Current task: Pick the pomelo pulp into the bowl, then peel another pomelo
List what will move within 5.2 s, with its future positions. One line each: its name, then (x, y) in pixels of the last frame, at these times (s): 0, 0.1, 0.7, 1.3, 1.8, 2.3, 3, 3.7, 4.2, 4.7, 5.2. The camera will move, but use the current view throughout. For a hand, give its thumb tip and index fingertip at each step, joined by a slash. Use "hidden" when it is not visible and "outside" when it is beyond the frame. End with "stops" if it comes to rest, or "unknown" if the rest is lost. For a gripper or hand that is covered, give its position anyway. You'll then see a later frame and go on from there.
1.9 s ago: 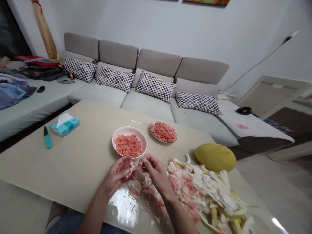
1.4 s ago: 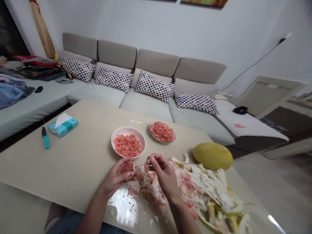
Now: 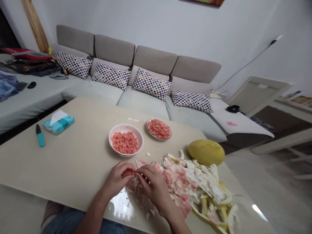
pink pomelo segment: (128, 173) (128, 173) (124, 171) (120, 165) (122, 162) (123, 161) (124, 164) (125, 170) (124, 171) (123, 172) (121, 138)
left hand: (133, 176)/(137, 171) (134, 176)/(137, 172) (134, 174)/(133, 171) (120, 158)/(120, 157) (117, 156)/(123, 152) (116, 155)/(124, 149) (121, 158)/(127, 154) (136, 173)/(135, 169) (134, 173)/(134, 170) (135, 174)/(134, 174) (127, 142)/(125, 138)
right hand: (138, 174)/(132, 173) (138, 173)/(135, 175) (139, 165)/(140, 174) (138, 167)/(139, 175) (147, 172)/(145, 171) (135, 174)/(132, 168) (140, 160)/(140, 168) (141, 165)/(140, 176) (136, 165)/(137, 174) (144, 163)/(143, 167) (163, 182)/(160, 176)

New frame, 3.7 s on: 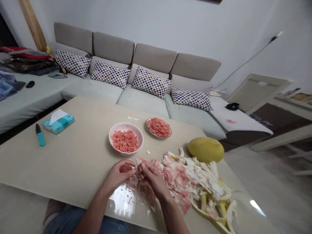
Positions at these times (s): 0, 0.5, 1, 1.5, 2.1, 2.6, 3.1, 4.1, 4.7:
pink pomelo segment: (126, 168) (125, 169) (124, 170) (121, 137) (122, 138) (131, 151) (124, 141) (117, 142) (117, 143)
left hand: (136, 171)/(136, 167) (135, 171)/(135, 168) (135, 172)/(135, 172) (127, 141)/(126, 137) (121, 130)/(122, 128) (127, 141)/(133, 140) (128, 144)/(124, 140) (123, 142)/(120, 139) (122, 142)/(120, 141)
right hand: (142, 163)/(141, 174) (136, 163)/(138, 172) (144, 161)/(144, 165) (164, 180)/(161, 173) (161, 176)/(157, 173) (138, 163)/(136, 154) (129, 144)/(128, 137) (134, 140)/(130, 134) (131, 148)/(127, 149)

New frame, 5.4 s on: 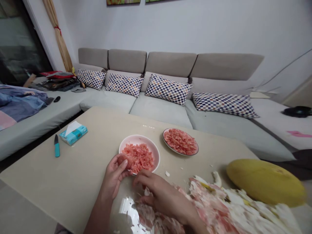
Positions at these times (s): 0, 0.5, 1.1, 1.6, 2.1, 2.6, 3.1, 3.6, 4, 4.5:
pink pomelo segment: (126, 161) (123, 159) (123, 161) (131, 168) (130, 168) (130, 166) (130, 166) (128, 164) (130, 166) (131, 167)
left hand: (128, 160)/(127, 157) (127, 160)/(124, 156) (128, 161)/(125, 157) (137, 170)/(134, 164) (136, 171)/(134, 165) (134, 168)/(132, 164) (134, 168)/(133, 164) (132, 166)/(130, 162) (132, 167)/(132, 161) (133, 169)/(131, 166)
right hand: (139, 193)/(138, 190) (135, 189)/(141, 192) (137, 194)/(138, 194) (138, 173)/(137, 165) (138, 173)/(137, 166) (139, 169)/(136, 163) (140, 166)/(137, 162) (144, 159)/(142, 154) (138, 168)/(134, 169) (138, 171)/(136, 177)

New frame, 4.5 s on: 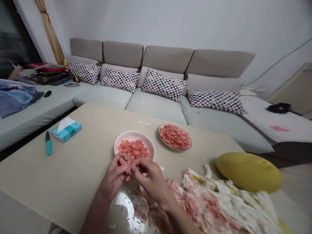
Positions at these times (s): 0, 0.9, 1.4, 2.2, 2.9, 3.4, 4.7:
left hand: (128, 165)/(127, 162) (133, 167)/(129, 159) (135, 170)/(132, 163) (131, 166)/(128, 158) (124, 161)/(121, 153) (134, 159)/(134, 158) (132, 163)/(133, 166)
right hand: (133, 167)/(132, 173) (138, 170)/(138, 158) (137, 163)/(135, 166) (138, 158)/(136, 158) (144, 151)/(141, 152) (141, 154)/(138, 153) (142, 154)/(139, 154)

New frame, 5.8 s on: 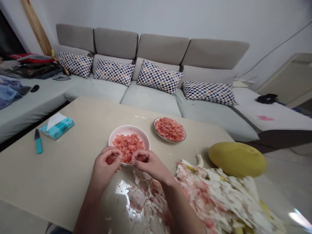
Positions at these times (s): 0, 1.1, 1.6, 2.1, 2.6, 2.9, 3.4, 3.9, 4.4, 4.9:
pink pomelo segment: (111, 159) (119, 162) (117, 160) (122, 157) (120, 153) (119, 152) (121, 154) (117, 152) (115, 150) (113, 149)
left hand: (122, 155)/(122, 157) (132, 157)/(132, 155) (130, 155)/(127, 154) (131, 156)/(132, 151) (132, 152)/(131, 150) (131, 150)/(129, 149) (133, 154)/(131, 152) (130, 149)/(126, 148) (128, 146)/(123, 144) (125, 145)/(122, 141)
right hand: (129, 161)/(132, 165) (135, 150)/(127, 143) (133, 152)/(130, 148) (132, 152)/(130, 151) (133, 149)/(130, 148) (132, 150)/(131, 147) (133, 150)/(131, 149) (136, 147)/(135, 147) stops

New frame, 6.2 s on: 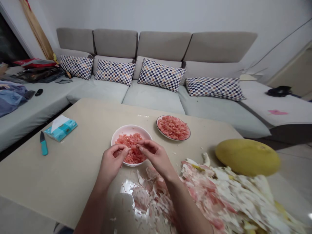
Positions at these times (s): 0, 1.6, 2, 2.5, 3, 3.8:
pink pomelo segment: (117, 154) hidden hidden (128, 165) (133, 163) (137, 167)
left hand: (129, 147)/(129, 150) (114, 177)/(117, 179) (125, 151)/(127, 152) (125, 155)/(125, 147) (133, 162)/(131, 155) (140, 176)/(133, 152)
right hand: (139, 147)/(138, 144) (134, 175)/(133, 177) (143, 155)/(136, 151) (137, 169)/(135, 160) (139, 170)/(137, 159) (150, 173)/(143, 172)

